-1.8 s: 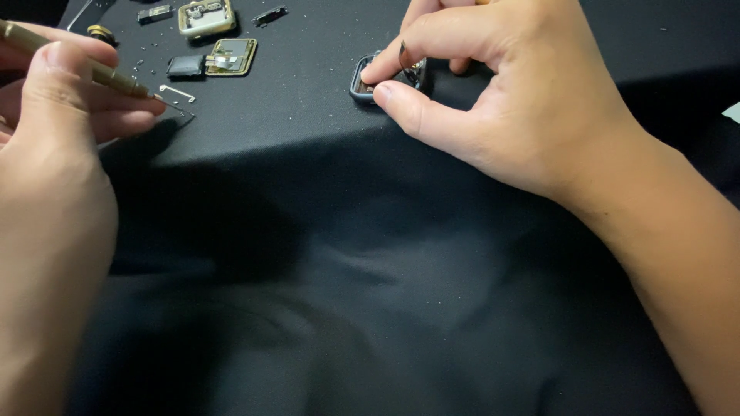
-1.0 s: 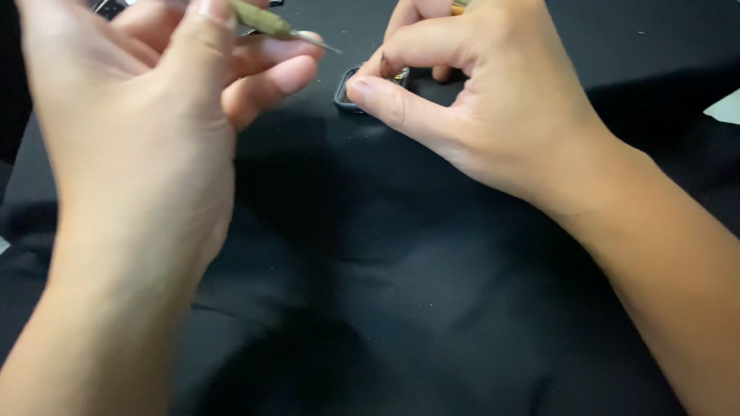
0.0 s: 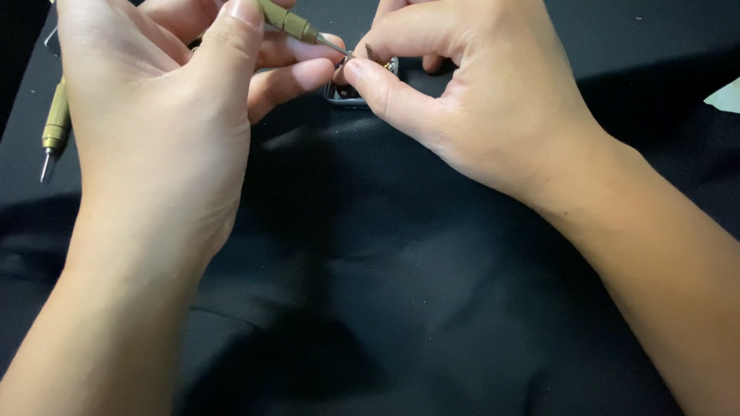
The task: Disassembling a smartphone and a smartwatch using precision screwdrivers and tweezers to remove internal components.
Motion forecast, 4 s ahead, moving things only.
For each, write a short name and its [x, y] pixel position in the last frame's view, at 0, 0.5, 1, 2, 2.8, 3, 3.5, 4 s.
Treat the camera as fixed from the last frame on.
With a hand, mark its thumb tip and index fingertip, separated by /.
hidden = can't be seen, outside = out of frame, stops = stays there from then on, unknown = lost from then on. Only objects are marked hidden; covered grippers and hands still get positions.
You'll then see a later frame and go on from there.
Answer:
brass precision screwdriver with red band: [264, 9] [261, 8] [263, 30] [256, 20] [263, 0] [272, 4] [288, 16] [293, 8]
left hand: outside outside [235, 25]/[229, 3] [228, 27]/[224, 2] [192, 22]/outside [191, 35]/[194, 5] [184, 48]/[188, 16] [171, 24]/outside
right hand: [349, 65]/[363, 95] [345, 72]/[373, 98] [335, 94]/[342, 81] [334, 100]/[342, 90] [340, 97]/[344, 82] stops

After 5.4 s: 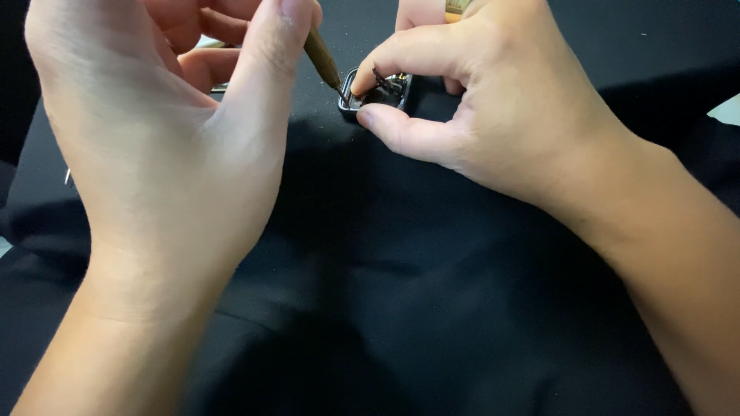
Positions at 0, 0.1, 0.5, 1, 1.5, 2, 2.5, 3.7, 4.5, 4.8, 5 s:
brass precision screwdriver with red band: [306, 35] [307, 35] [311, 33] [307, 33] [309, 31] [49, 34] [50, 96] [45, 102] [61, 86] [58, 75] [54, 81]
left hand: [185, 70]/[189, 32] [186, 76]/[186, 37] [160, 54]/[162, 14] [160, 59]/[159, 18] [166, 60]/[163, 12] [13, 102]/[22, 50] [1, 83]/[59, 89] [4, 100]/[54, 91] [14, 73]/[67, 74] [20, 69]/[66, 65] [12, 65]/[65, 70]
right hand: [364, 113]/[356, 101] [366, 112]/[357, 100] [366, 111]/[357, 101] [364, 111]/[355, 99] [364, 109]/[354, 96] [364, 110]/[353, 93] [370, 114]/[358, 83] [374, 110]/[385, 79] [375, 106]/[384, 70] [374, 100]/[381, 65] [375, 101]/[382, 63]

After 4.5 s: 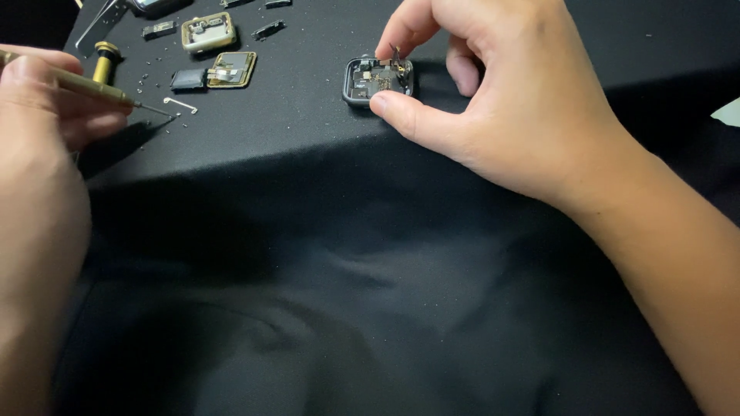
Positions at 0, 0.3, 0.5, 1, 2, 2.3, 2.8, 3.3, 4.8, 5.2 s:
brass precision screwdriver with red band: [69, 81] [66, 70] [62, 76] [16, 57] [58, 42] [45, 53] [41, 66] [26, 63] [297, 4] [301, 7]
left hand: [24, 67]/[75, 70] [28, 64]/[74, 60] [21, 59]/[73, 65] [115, 124]/[132, 109] [88, 100]/[127, 85] [96, 118]/[136, 112] [65, 118]/[107, 96] [55, 124]/[92, 92] outside outside
right hand: [385, 105]/[395, 68] [384, 98]/[393, 62] [385, 99]/[393, 60] [386, 96]/[390, 59] [385, 64]/[385, 19] [388, 70]/[385, 29] [392, 72]/[387, 34] [393, 73]/[388, 38] [384, 69]/[392, 64] [384, 68]/[397, 71]

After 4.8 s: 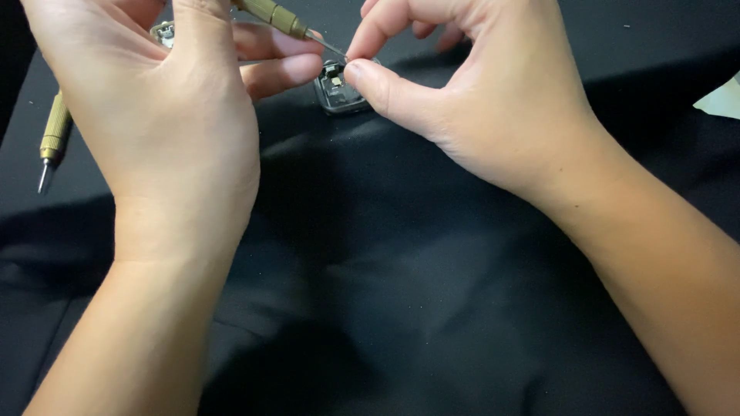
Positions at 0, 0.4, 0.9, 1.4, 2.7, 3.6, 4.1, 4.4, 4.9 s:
brass precision screwdriver with red band: [252, 5] [256, 9] [253, 9] [227, 8] [236, 24] [248, 28] [261, 27] [264, 19] [254, 30]
dark open smartwatch case: [345, 88] [345, 88] [345, 88] [351, 83] [347, 112] stops
right hand: [352, 69]/[359, 64] [353, 68]/[365, 70] [355, 67]/[366, 72] [343, 104]/[353, 54] [341, 149]/[348, 112] [339, 142]/[346, 110] stops

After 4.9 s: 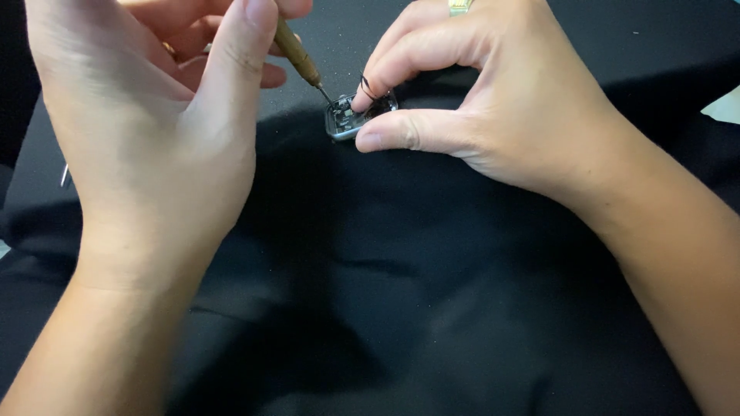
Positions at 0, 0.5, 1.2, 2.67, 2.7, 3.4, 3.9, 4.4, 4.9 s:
brass precision screwdriver with red band: [281, 32] [287, 22] [282, 24] [21, 102] [28, 99] [32, 116] [36, 131] stops
dark open smartwatch case: [360, 114] [361, 113] [358, 113] [373, 99] [373, 99] [368, 101] [369, 102] [366, 96] [368, 96]
curved metal tweezers: hidden hidden hidden [86, 18] [86, 18] [86, 18] [86, 18] [86, 18] outside
left hand: [220, 0]/outside outside outside [25, 101]/[20, 70] [30, 105]/[31, 77] [148, 75]/[187, 62] [374, 140]/[318, 73] [79, 20]/outside [90, 8]/[88, 14]
right hand: [350, 140]/[362, 112] [353, 140]/[366, 110] [352, 136]/[370, 109] [352, 152]/[403, 103] [355, 154]/[398, 103] [361, 142]/[384, 105] [358, 145]/[351, 64] [365, 133]/[354, 69] [352, 131]/[356, 71]

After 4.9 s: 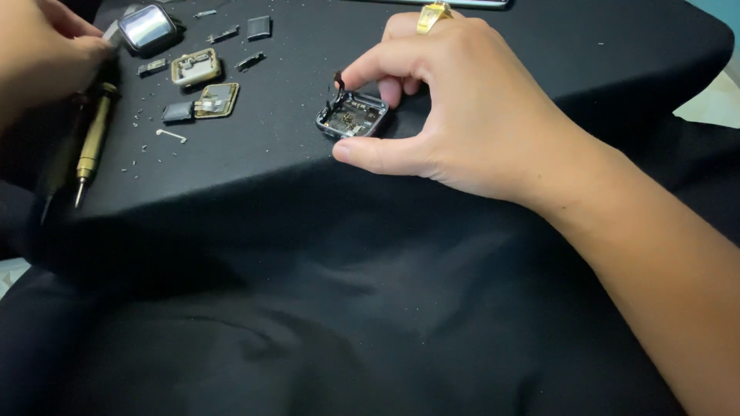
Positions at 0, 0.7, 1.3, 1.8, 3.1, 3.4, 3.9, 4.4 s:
dark open smartwatch case: [353, 117] [343, 112] [338, 112] [337, 111] [331, 119] [327, 118] stops
curved metal tweezers: [109, 35] [58, 124] [75, 123] [76, 122] [174, 124] [212, 102] [220, 98] [213, 105]
thin silver metal bracket: [171, 135] [171, 135] [171, 135] [172, 134] [287, 108] [318, 104] stops
left hand: [103, 42]/[101, 48] [64, 132]/[77, 123] [82, 127]/[97, 117] [83, 125]/[98, 116] [178, 114]/[194, 120] [219, 92]/[219, 103] [240, 92]/[235, 100] [235, 104]/[232, 105]
right hand: [339, 149]/[341, 94] [345, 133]/[333, 92] [337, 137]/[336, 99] [337, 139]/[332, 91] [321, 167]/[344, 101] [318, 161]/[339, 100] [319, 156]/[336, 102] [319, 155]/[335, 100]

